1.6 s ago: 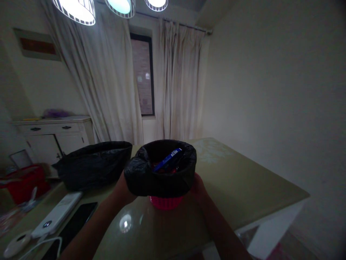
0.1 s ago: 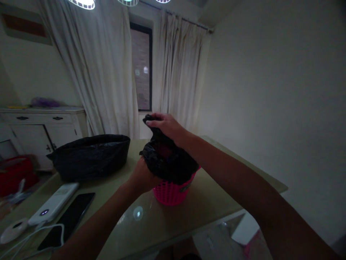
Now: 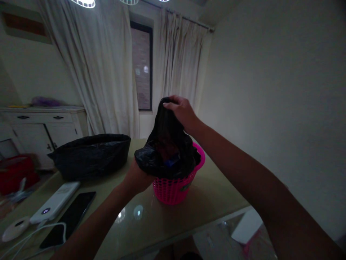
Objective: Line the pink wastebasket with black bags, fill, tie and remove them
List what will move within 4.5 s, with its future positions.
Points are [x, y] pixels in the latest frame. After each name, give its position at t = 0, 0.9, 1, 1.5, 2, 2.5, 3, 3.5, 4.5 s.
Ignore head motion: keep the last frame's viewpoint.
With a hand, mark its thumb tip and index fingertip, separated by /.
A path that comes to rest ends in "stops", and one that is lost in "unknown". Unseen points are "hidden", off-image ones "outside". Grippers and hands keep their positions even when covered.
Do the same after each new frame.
filled black trash bag: [168, 148] [172, 148] [172, 150] [173, 152] [175, 154] [177, 151] [172, 156] [172, 152] [170, 155]
left hand: [159, 166]/[164, 161] [131, 121]/[129, 114] [135, 115]/[134, 107] [150, 134]/[148, 119] [151, 121]/[150, 126] [146, 116]/[158, 128] [174, 132]/[172, 128] unknown
right hand: [163, 105]/[162, 104] [220, 104]/[224, 94] [190, 115]/[196, 95] [153, 135]/[155, 135] [204, 146]/[199, 137] [210, 135]/[201, 124] [165, 142]/[165, 145] [165, 127]/[165, 135] [167, 143]/[164, 144]

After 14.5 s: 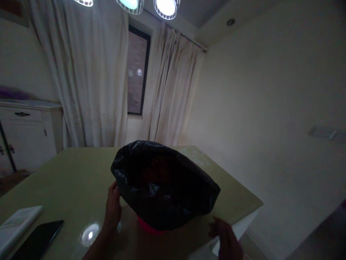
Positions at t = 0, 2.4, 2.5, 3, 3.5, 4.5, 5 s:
empty black trash bag: [163, 186] [163, 201] [163, 202] [161, 200] [161, 202] stops
right hand: [222, 212]/[215, 207] [155, 186]/[153, 174] [162, 192]/[156, 181] [193, 184]/[192, 188] [192, 197]/[192, 186] [185, 207]/[180, 198] [179, 210]/[175, 205]

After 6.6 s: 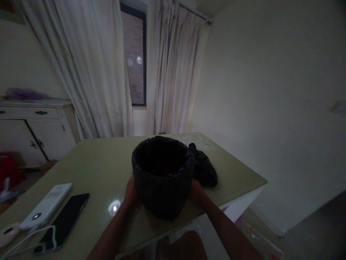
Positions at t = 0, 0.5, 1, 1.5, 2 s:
empty black trash bag: [163, 178] [162, 174] [161, 170] [160, 167] [160, 167]
right hand: [185, 188]/[180, 182] [185, 189]/[180, 181] [185, 193]/[184, 181] [185, 202]/[187, 189] [186, 203]/[186, 190]

